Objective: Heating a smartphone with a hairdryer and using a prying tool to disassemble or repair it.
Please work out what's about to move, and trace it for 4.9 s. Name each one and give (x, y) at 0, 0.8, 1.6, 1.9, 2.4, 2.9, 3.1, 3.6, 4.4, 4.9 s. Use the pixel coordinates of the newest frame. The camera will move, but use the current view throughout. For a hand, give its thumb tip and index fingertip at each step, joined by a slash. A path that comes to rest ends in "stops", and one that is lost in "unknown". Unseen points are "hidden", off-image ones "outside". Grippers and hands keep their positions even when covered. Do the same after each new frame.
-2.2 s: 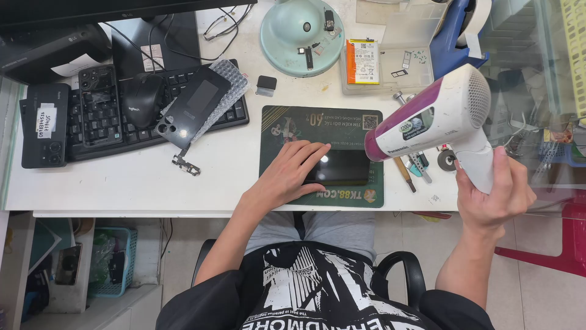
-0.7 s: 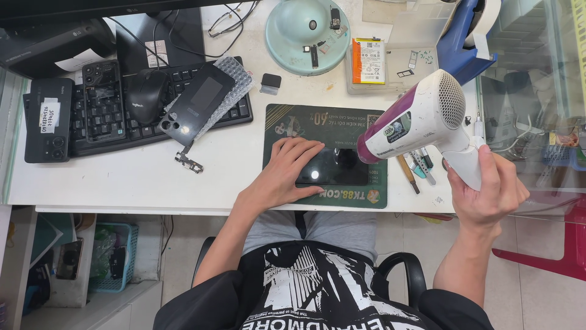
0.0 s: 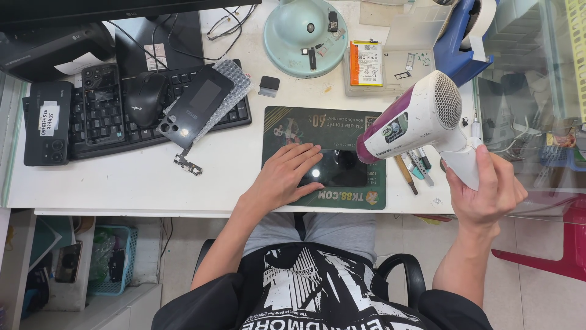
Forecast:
white and purple hairdryer: (427, 119) (421, 123) (417, 122) (417, 122) (420, 123) (420, 124) (420, 124) (407, 124) (415, 119) (414, 120)
left hand: (324, 184)/(322, 156) (337, 186)/(340, 160) (336, 186)/(338, 162) (344, 189)/(342, 159) (352, 185)/(346, 149) (346, 188)/(344, 149) (318, 185)/(318, 151) (308, 182)/(309, 154) (310, 183)/(306, 155) (323, 182)/(321, 157)
right hand: (445, 161)/(481, 149) (446, 159)/(479, 148) (442, 160)/(474, 146) (443, 160)/(473, 145) (444, 161)/(477, 146) (447, 162)/(478, 148) (446, 162)/(478, 148) (434, 159)/(465, 147) (438, 158)/(473, 144) (437, 158)/(473, 145)

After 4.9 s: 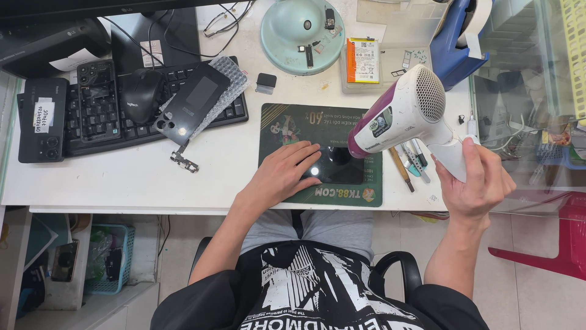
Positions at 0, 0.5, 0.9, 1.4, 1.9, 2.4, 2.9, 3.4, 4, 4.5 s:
white and purple hairdryer: (411, 117) (406, 116) (406, 116) (399, 114) (392, 114) (371, 115) (373, 113) (388, 111) (400, 109) (390, 111)
left hand: (321, 180)/(319, 155) (325, 187)/(322, 151) (324, 184)/(322, 151) (307, 183)/(295, 144) (310, 183)/(299, 144) (311, 185)/(296, 141) (309, 182)/(298, 145) (309, 182)/(299, 148) (310, 181)/(302, 154) (308, 182)/(298, 145)
right hand: (434, 155)/(469, 142) (431, 154)/(464, 139) (431, 155)/(464, 140) (426, 154)/(456, 135) (420, 152)/(448, 135) (402, 148)/(427, 135) (404, 149)/(431, 132) (417, 148)/(446, 133) (428, 150)/(459, 133) (418, 149)/(448, 133)

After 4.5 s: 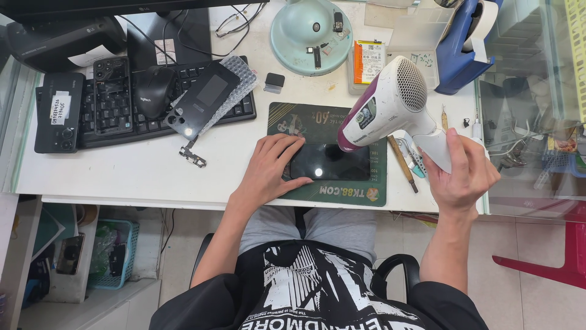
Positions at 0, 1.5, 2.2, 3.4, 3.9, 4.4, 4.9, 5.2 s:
white and purple hairdryer: (396, 110) (428, 107) (432, 108) (388, 110) (430, 113) (410, 131) (428, 123) (432, 119)
left hand: (313, 179)/(304, 142) (338, 178)/(334, 149) (318, 182)/(314, 142) (312, 180)/(301, 145) (310, 178)/(302, 144) (310, 177)/(304, 145) (309, 178)/(303, 146) (309, 177)/(305, 149)
right hand: (422, 148)/(452, 133) (447, 152)/(481, 138) (450, 151)/(487, 140) (416, 152)/(446, 135) (446, 159)/(484, 146) (436, 169)/(466, 154) (452, 164)/(485, 149) (454, 163)/(488, 146)

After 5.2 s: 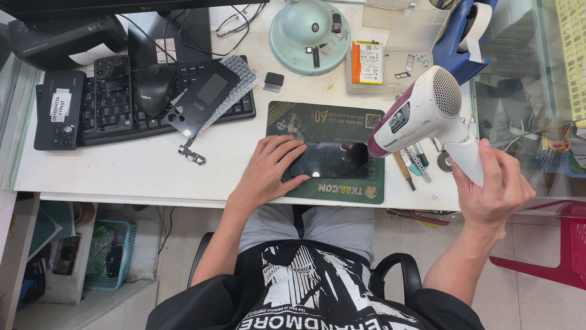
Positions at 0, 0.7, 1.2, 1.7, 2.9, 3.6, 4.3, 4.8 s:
white and purple hairdryer: (430, 116) (404, 106) (364, 104) (344, 104) (418, 107) (423, 111) (428, 110) (389, 108)
left hand: (309, 174)/(305, 147) (311, 176)/(305, 143) (312, 175)/(293, 127) (311, 178)/(288, 123) (343, 176)/(345, 150) (346, 176)/(344, 149) (346, 177)/(345, 147) (304, 176)/(296, 143)
right hand: (452, 159)/(485, 143) (429, 148)/(457, 130) (396, 139)/(420, 122) (383, 137)/(399, 119) (441, 147)/(473, 131) (447, 154)/(479, 136) (451, 151)/(484, 138) (418, 150)/(444, 133)

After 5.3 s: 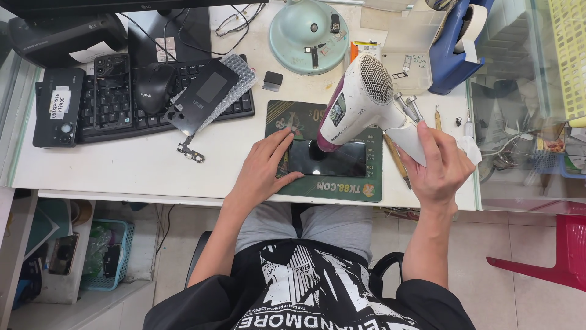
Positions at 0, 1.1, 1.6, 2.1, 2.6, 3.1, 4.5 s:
white and purple hairdryer: (368, 105) (360, 101) (374, 95) (375, 99) (425, 105) (444, 108) (400, 106)
left hand: (301, 174)/(294, 136) (284, 160)/(273, 175) (304, 174)/(298, 140) (305, 176)/(298, 142) (309, 174)/(301, 143) (335, 175)/(333, 146) (299, 173)/(294, 146)
right hand: (398, 142)/(420, 124) (390, 136)/(410, 122) (396, 134)/(423, 121) (397, 133)/(424, 122) (440, 144)/(474, 135) (455, 148)/(493, 139) (417, 144)/(448, 133)

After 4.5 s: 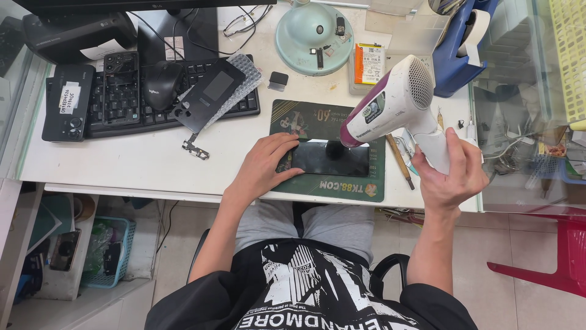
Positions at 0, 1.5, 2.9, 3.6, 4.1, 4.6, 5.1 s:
white and purple hairdryer: (403, 106) (448, 108) (376, 104) (434, 107) (433, 108) (374, 100) (369, 100)
left hand: (303, 171)/(298, 144) (351, 176)/(348, 148) (310, 179)/(303, 138) (356, 177)/(354, 147) (347, 173)/(343, 144) (291, 172)/(286, 140) (305, 176)/(300, 143)
right hand: (419, 144)/(450, 133) (459, 147)/(498, 138) (395, 138)/(424, 126) (448, 146)/(485, 138) (444, 145)/(482, 137) (393, 134)/(423, 123) (390, 135)/(418, 123)

